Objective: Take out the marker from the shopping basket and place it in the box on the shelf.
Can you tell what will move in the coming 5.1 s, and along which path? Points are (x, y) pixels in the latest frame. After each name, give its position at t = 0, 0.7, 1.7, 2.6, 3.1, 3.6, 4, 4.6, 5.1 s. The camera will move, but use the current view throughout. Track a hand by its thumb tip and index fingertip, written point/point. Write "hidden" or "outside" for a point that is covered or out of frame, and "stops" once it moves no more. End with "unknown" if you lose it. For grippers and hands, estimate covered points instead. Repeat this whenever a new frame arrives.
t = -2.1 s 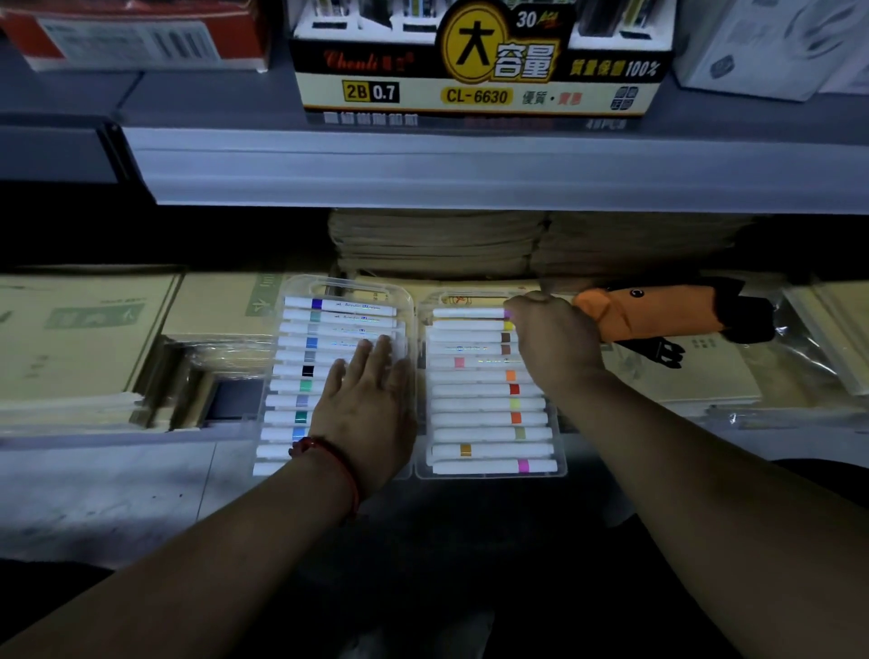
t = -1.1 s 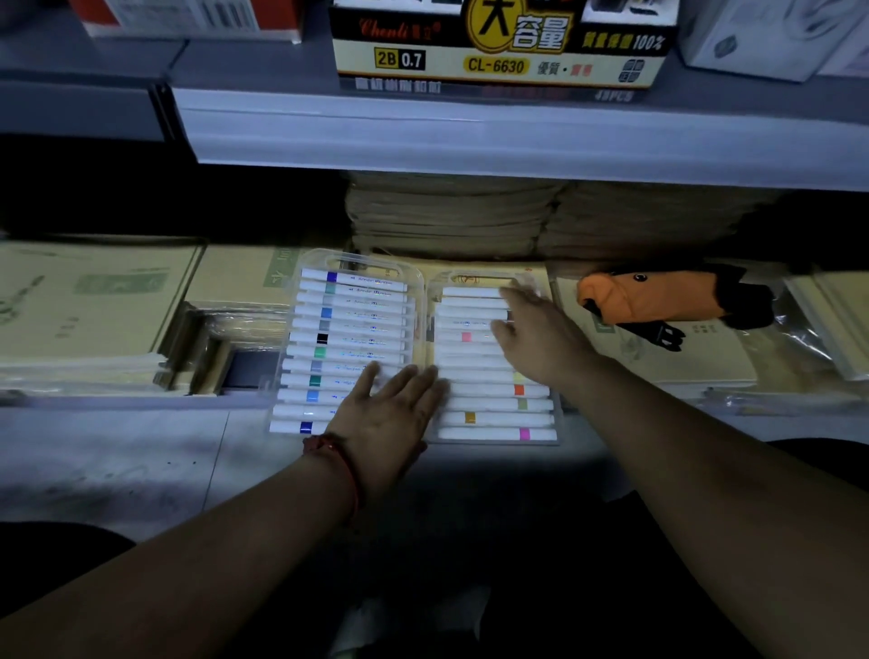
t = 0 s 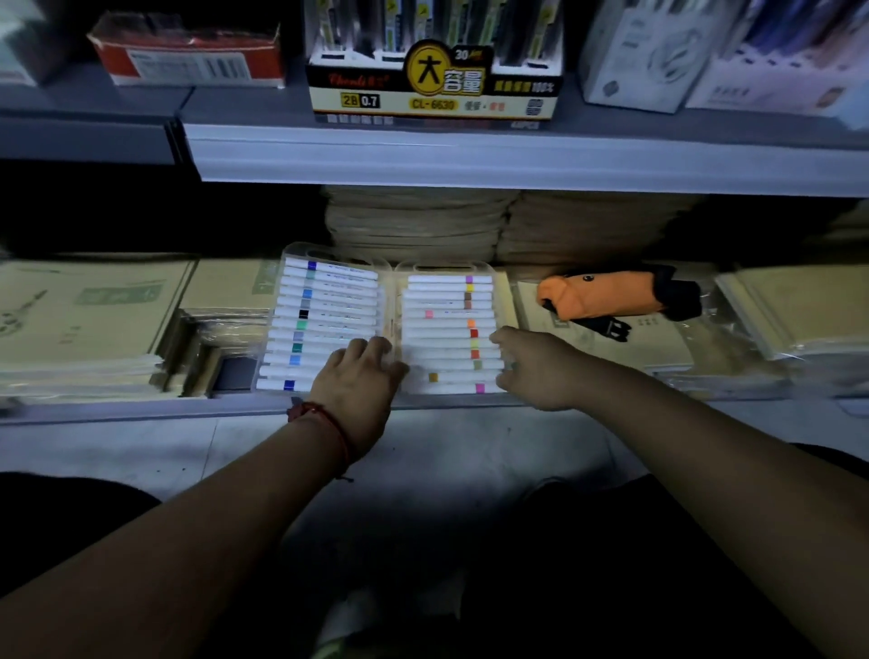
white marker with ochre band: (455, 378) (455, 378) (455, 378) (455, 378) (455, 378) (455, 378) (455, 378) (455, 378) (472, 361)
left hand: (390, 397)/(408, 360) (421, 422)/(418, 384) (442, 397)/(453, 373) (429, 389)/(429, 371) (428, 379)/(412, 377) (408, 418)/(423, 380) (428, 413)/(425, 377) (420, 387)/(414, 369) (436, 370)/(438, 362)
right hand: (500, 379)/(491, 348) (507, 411)/(496, 386) (503, 404)/(501, 386) (507, 374)/(507, 371) (492, 376)/(506, 372) (490, 389)/(508, 379) (496, 386)/(507, 380) (494, 392)/(500, 382) (495, 387)/(502, 374)

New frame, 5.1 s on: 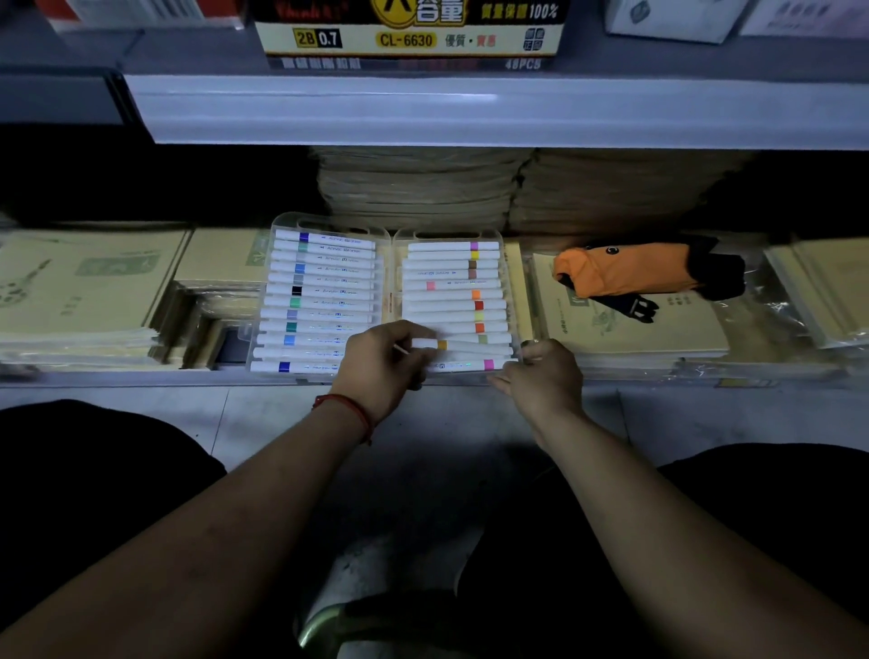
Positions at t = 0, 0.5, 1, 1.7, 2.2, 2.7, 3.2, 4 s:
white marker with ochre band: (463, 347) (442, 300) (421, 322) (403, 329) (443, 338) (456, 346) (464, 351) (460, 353)
left hand: (430, 352)/(433, 342) (401, 309)/(408, 313) (379, 325)/(387, 342) (407, 341)/(418, 347) (413, 346)/(414, 339) (421, 343)/(431, 339) (439, 352)/(442, 342) (416, 356)/(417, 329)
right hand: (495, 371)/(504, 357) (498, 369)/(503, 364) (466, 308)/(463, 311) (426, 359)/(430, 369) (487, 332)/(489, 324) (511, 343)/(512, 346) (513, 339)/(515, 343) (504, 344)/(512, 347)

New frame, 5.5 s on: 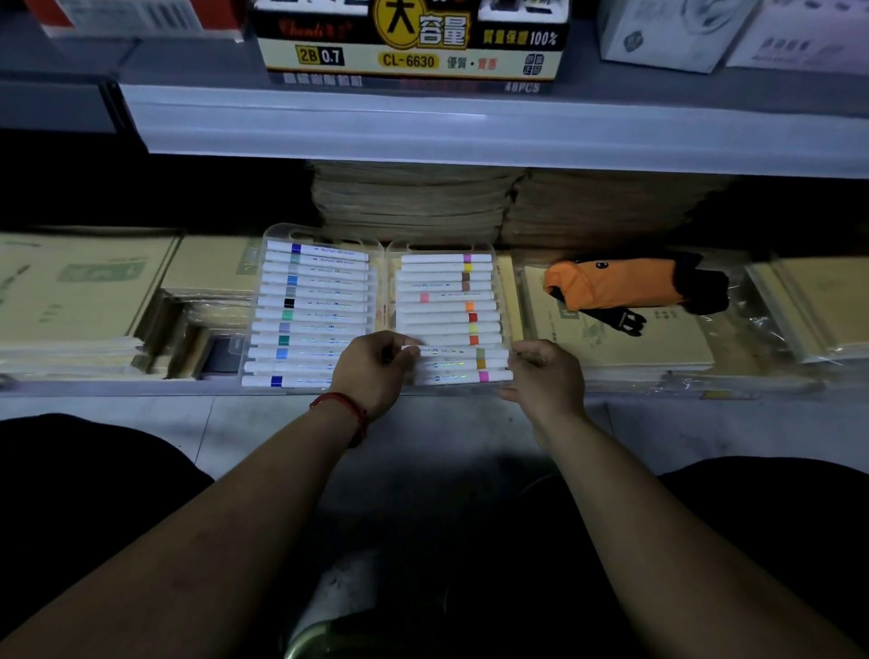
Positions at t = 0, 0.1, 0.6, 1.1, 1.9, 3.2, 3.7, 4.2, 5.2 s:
white marker with red-orange band: (451, 340) (451, 340) (451, 340) (451, 340) (451, 340) (428, 338) (418, 352) (424, 349) (448, 335)
left hand: (412, 344)/(418, 352) (412, 343)/(416, 348) (408, 357)/(417, 364) (402, 346)/(408, 348) (402, 358)/(410, 336) (377, 345)/(385, 330) (369, 357)/(377, 347) (374, 355)/(380, 345) (408, 340)/(410, 328)
right hand: (510, 354)/(506, 347) (510, 351)/(505, 347) (501, 334)/(504, 345) (503, 341)/(503, 346) (499, 344)/(505, 348) (493, 343)/(503, 333) (470, 351)/(467, 350) (480, 336)/(476, 349) (498, 331)/(497, 333)

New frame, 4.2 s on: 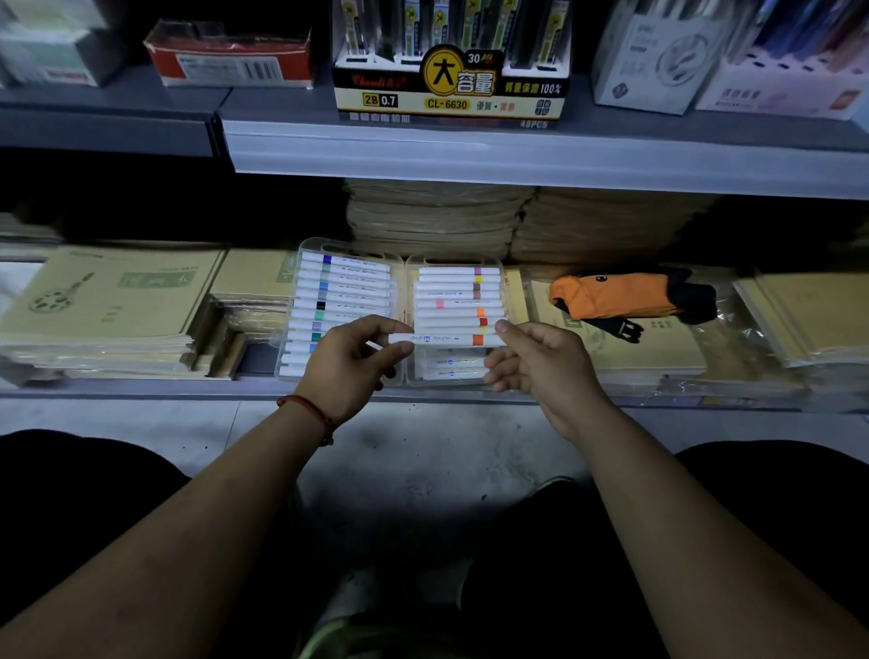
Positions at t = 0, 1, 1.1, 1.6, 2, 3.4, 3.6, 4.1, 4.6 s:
white marker with red-orange band: (448, 340) (465, 336) (464, 336) (469, 340) stops
white marker with pale yellow band: (464, 330) (464, 330) (464, 330) (464, 330) (464, 330) (452, 294) (449, 299) (451, 298) (460, 326)
left hand: (405, 345)/(410, 337) (430, 339)/(431, 329) (428, 340)/(429, 329) (433, 342)/(429, 345) (435, 342)/(425, 341) (416, 297)/(417, 294) (412, 304)/(409, 309) (410, 303)/(417, 292) (431, 328)/(432, 313)
right hand: (497, 328)/(493, 341) (510, 332)/(509, 334) (508, 331)/(507, 332) (510, 336)/(512, 335) (508, 337)/(519, 339) (510, 330)/(518, 322) (488, 306)/(488, 289) (492, 289)/(498, 318) (512, 318)/(504, 318)

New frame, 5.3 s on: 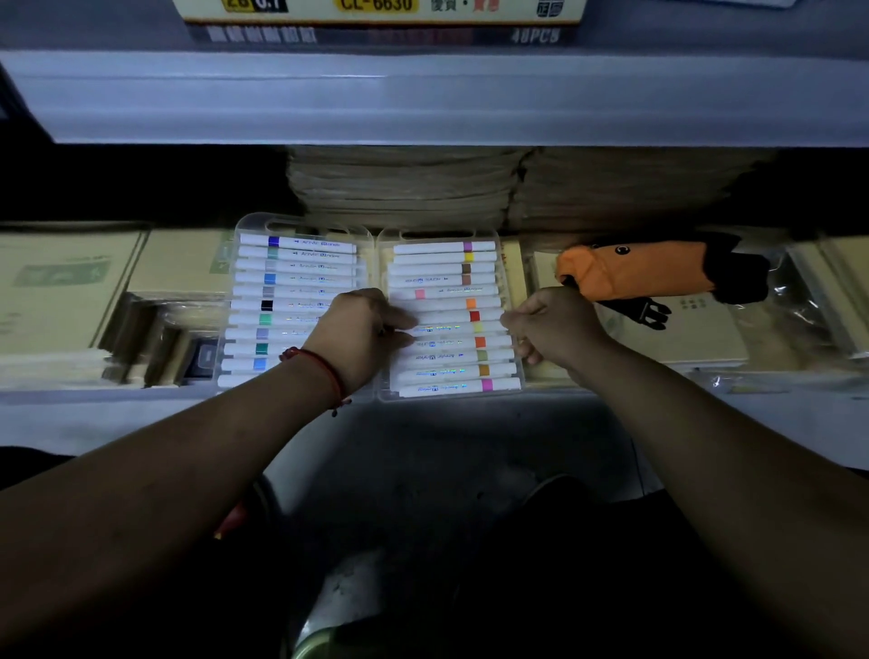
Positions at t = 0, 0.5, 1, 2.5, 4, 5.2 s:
left hand: (402, 336)/(407, 323) (396, 358)/(393, 353) (394, 326)/(401, 311) (399, 305)/(393, 317) (404, 313)/(408, 303) (408, 286)/(411, 291)
right hand: (505, 318)/(512, 327) (498, 319)/(514, 328) (500, 317)/(514, 327) (499, 298)/(501, 315) (502, 307)/(511, 315) (502, 305)/(511, 315)

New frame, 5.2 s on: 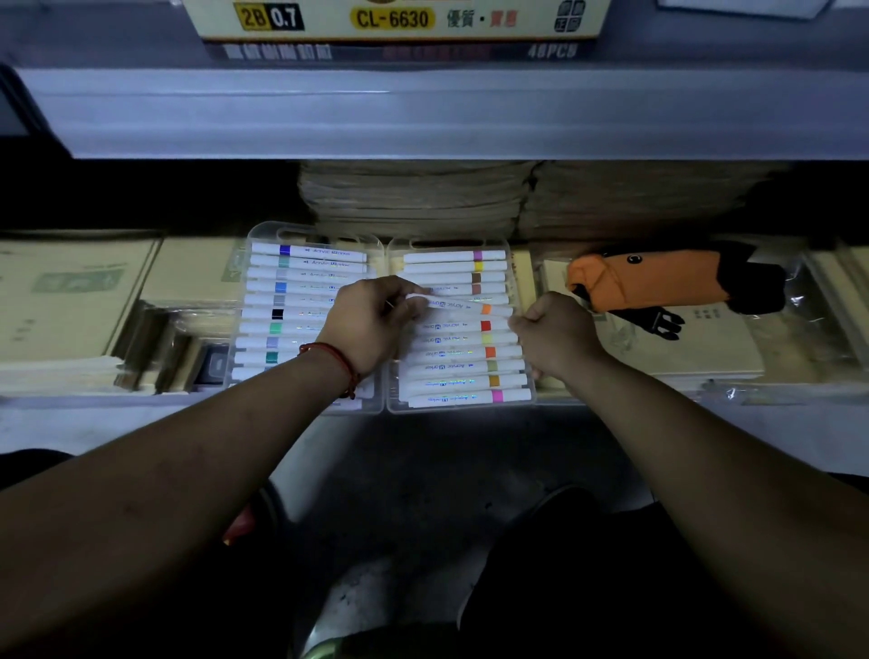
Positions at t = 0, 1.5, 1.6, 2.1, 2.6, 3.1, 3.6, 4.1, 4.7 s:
white marker with light pink band: (453, 302) (453, 302) (453, 302) (453, 303) (450, 270) (450, 300) (462, 286) (462, 300) (458, 300)
left hand: (418, 296)/(421, 300) (427, 336)/(406, 339) (422, 337)/(413, 329) (415, 308)/(409, 300) (415, 266)/(416, 279) (420, 287)/(419, 292) (447, 356)/(446, 336) (413, 312)/(426, 308) (410, 300)/(424, 294)
right hand: (513, 314)/(521, 325) (520, 333)/(505, 305) (518, 332)/(505, 304) (513, 326)/(501, 306) (515, 323)/(502, 307) (478, 312)/(469, 309) (457, 317)/(464, 316) (510, 301)/(510, 279) (516, 313)/(504, 293)

